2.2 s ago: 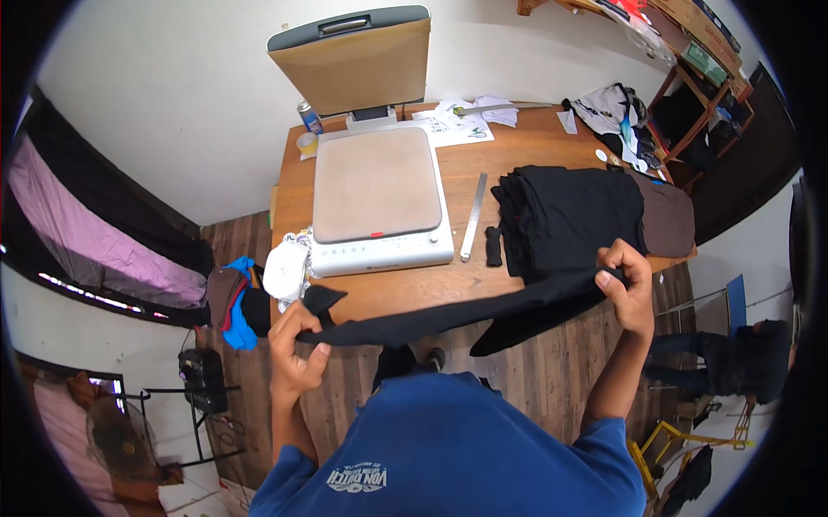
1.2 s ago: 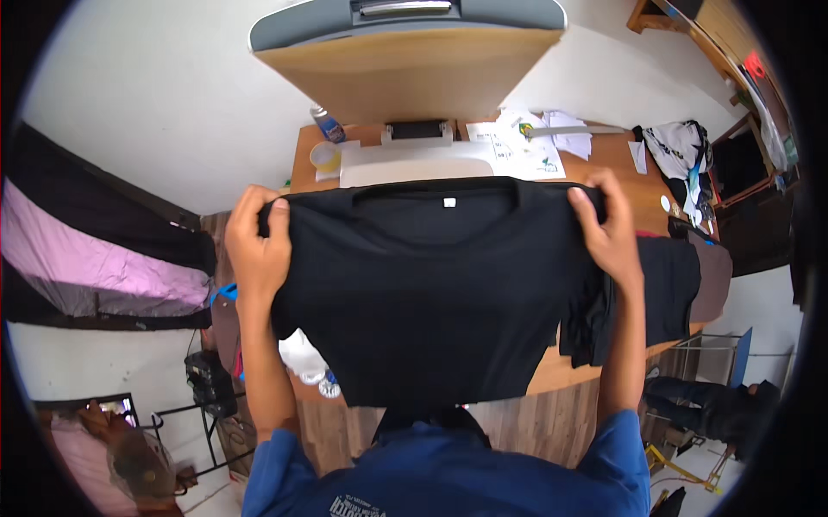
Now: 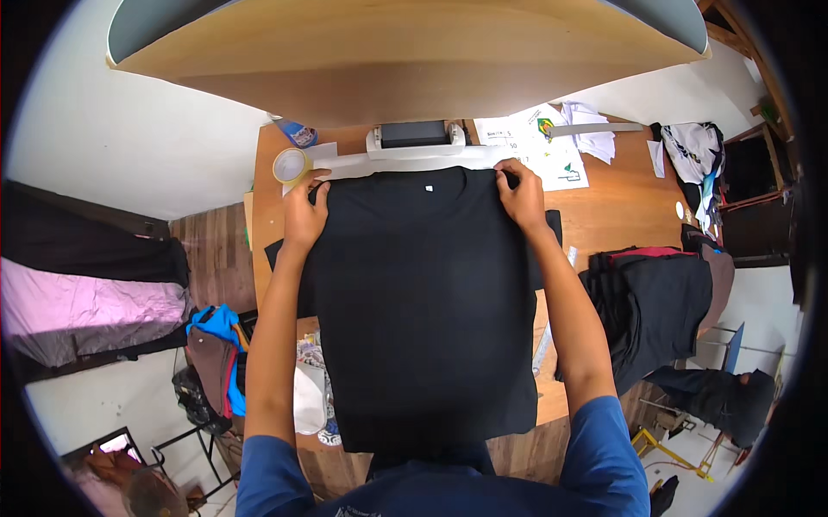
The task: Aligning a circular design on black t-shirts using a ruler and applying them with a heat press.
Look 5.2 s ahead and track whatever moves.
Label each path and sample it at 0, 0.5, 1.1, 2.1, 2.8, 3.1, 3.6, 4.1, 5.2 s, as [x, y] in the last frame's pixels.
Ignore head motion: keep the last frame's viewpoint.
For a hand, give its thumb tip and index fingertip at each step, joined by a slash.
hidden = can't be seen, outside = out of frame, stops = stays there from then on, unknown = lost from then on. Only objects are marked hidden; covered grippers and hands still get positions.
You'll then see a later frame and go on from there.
black t-shirt: [424, 304] [424, 303] [428, 311] [429, 328] [426, 337] stops
stack of large white transfer sheets: [308, 398] [308, 398] [308, 398] [308, 398] [308, 398] [308, 398] [308, 398] [296, 394] [290, 320]
left hand: [321, 181]/[321, 177] [334, 192]/[328, 177] [329, 260]/[310, 229] [385, 357]/[369, 331] [370, 407]/[337, 390] [357, 415]/[331, 403] [366, 448]/[362, 443] [306, 422]/[289, 406] [295, 361]/[276, 341]
right hand: [493, 170]/[496, 167] [495, 175]/[497, 163] [519, 244]/[531, 221] [516, 331]/[524, 307] [516, 400]/[531, 381] [507, 396]/[520, 384] [518, 420]/[527, 414] [468, 435]/[468, 433] [396, 451]/[409, 453]

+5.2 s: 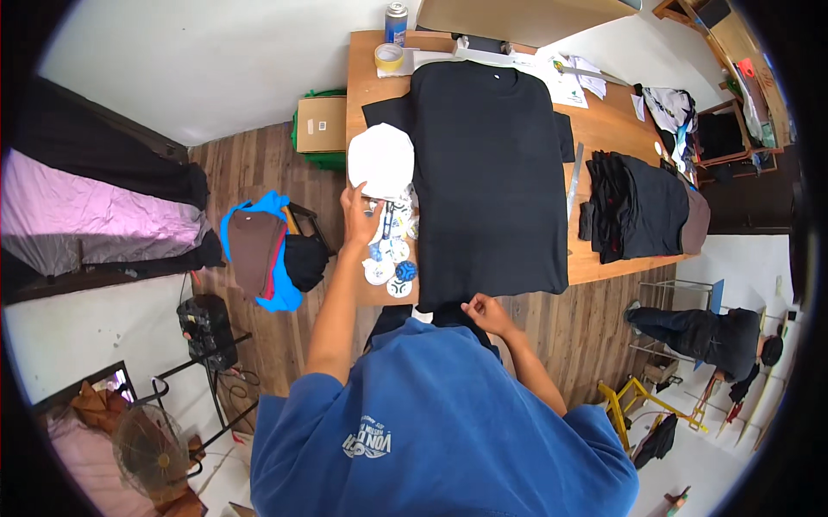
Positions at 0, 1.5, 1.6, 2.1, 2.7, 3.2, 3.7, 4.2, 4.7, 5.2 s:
left hand: [376, 203]/[362, 182] [376, 246]/[373, 232] [367, 243]/[368, 231] [365, 256]/[352, 240] [394, 285]/[391, 270] [401, 277]/[400, 257] [399, 268]/[397, 246] [403, 250]/[398, 229] [407, 254]/[407, 229] [372, 222]/[362, 206]
right hand: [459, 304]/[468, 309] [472, 273]/[480, 267] stops

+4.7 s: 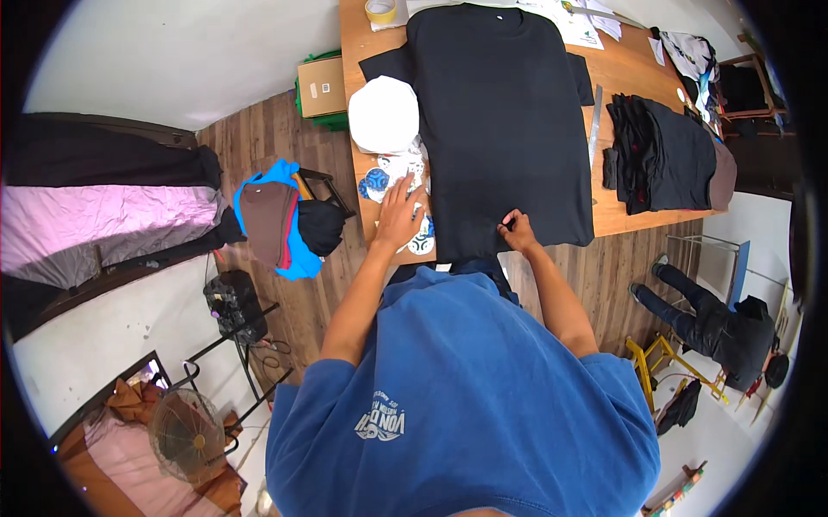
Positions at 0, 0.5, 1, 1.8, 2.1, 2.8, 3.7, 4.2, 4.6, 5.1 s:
small round white design transfer: hidden hidden hidden [378, 190] [390, 193] [474, 158] [546, 89] [545, 87] [549, 72] [550, 67]
left hand: [420, 209]/[419, 183] [382, 180]/[370, 164] [369, 160]/[346, 152] [359, 189]/[361, 190] [377, 198]/[375, 198] [471, 155]/[471, 158] [517, 196]/[510, 191] [515, 209]/[508, 201] [506, 220]/[498, 215] [499, 208]/[493, 204]
right hand: [493, 224]/[501, 218] [494, 224]/[502, 218] [495, 227]/[505, 221] [496, 225]/[504, 219] [495, 224]/[503, 218] [504, 213]/[498, 203] [563, 82]/[562, 76] [539, 113]/[540, 96] [547, 93]/[550, 81] [543, 93]/[543, 77]

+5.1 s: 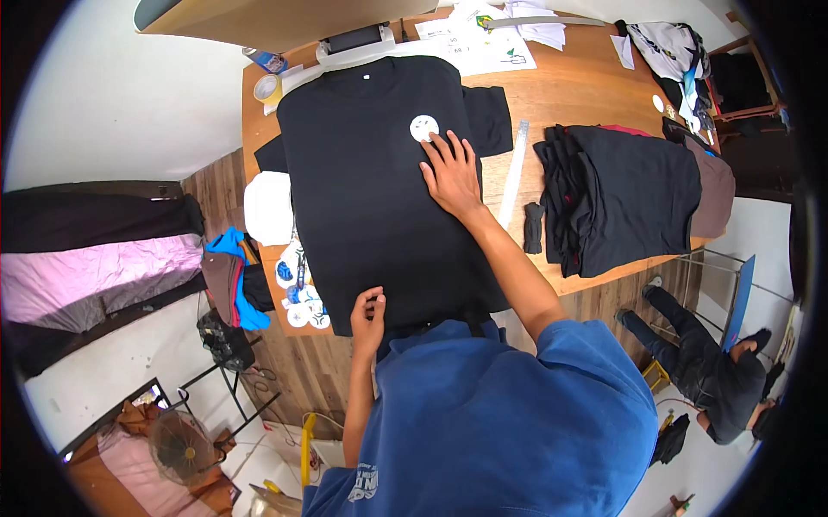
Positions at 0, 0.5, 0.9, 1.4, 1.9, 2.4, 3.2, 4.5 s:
left hand: [376, 294]/[375, 288] [341, 172]/[327, 154] [334, 169]/[315, 146] stops
right hand: [420, 162]/[421, 140] [450, 145]/[456, 119] [434, 148]/[444, 121] [440, 149]/[449, 122] [413, 163]/[416, 140] [412, 163]/[416, 140] [412, 161]/[417, 142] [496, 233]/[512, 225]

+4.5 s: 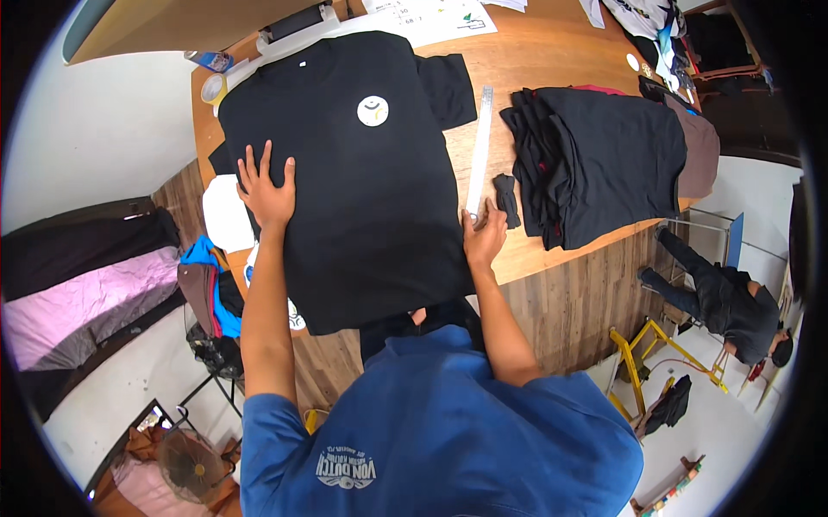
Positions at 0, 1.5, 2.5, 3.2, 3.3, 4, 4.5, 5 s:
steel ruler: [480, 155] [388, 143] [387, 147] [387, 144] stops
left hand: [287, 161]/[267, 142] [315, 167]/[294, 145] [378, 132]/[368, 100] [373, 128]/[364, 100] [368, 125]/[361, 103] [366, 123]/[363, 108] [367, 124]/[362, 110] [372, 124]/[362, 102]
right hand: [468, 210]/[485, 199] [402, 220]/[405, 192] [399, 222]/[400, 195] [399, 217]/[401, 189] [402, 215]/[403, 188] [405, 203]/[406, 177] [405, 211]/[406, 186] [403, 212]/[402, 185]

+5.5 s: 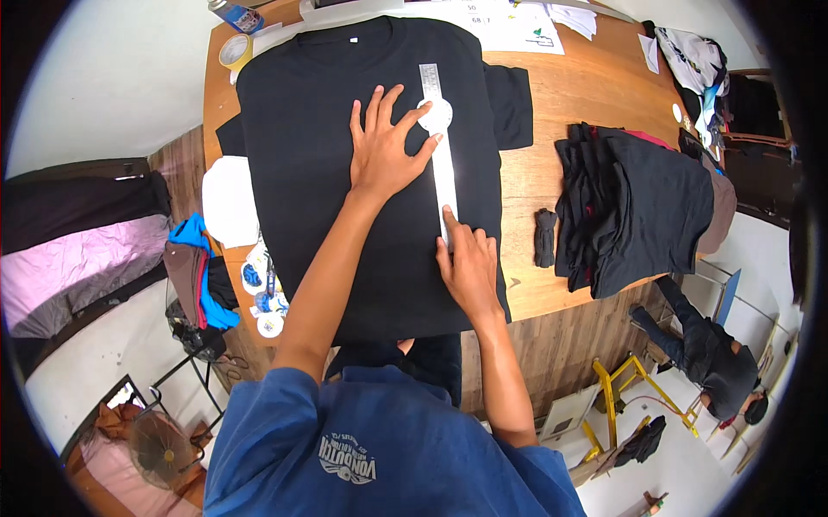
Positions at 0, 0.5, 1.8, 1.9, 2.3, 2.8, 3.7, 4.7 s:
steel ruler: [441, 153] [441, 152] [459, 142] [471, 141] [496, 170] [495, 134] [491, 127] [487, 131]
left hand: [430, 136]/[423, 105] [431, 135]/[424, 104] [406, 115]/[397, 87] [387, 109]/[378, 86] [338, 206]/[321, 167] [417, 166]/[393, 129] [416, 156]/[406, 131] unknown
right hand: [441, 238]/[446, 206] [441, 237]/[446, 205] [479, 227]/[484, 196] [495, 228]/[499, 198] [551, 229]/[550, 203] [572, 159]/[559, 137] [561, 143]/[547, 124] [558, 141]/[546, 124]

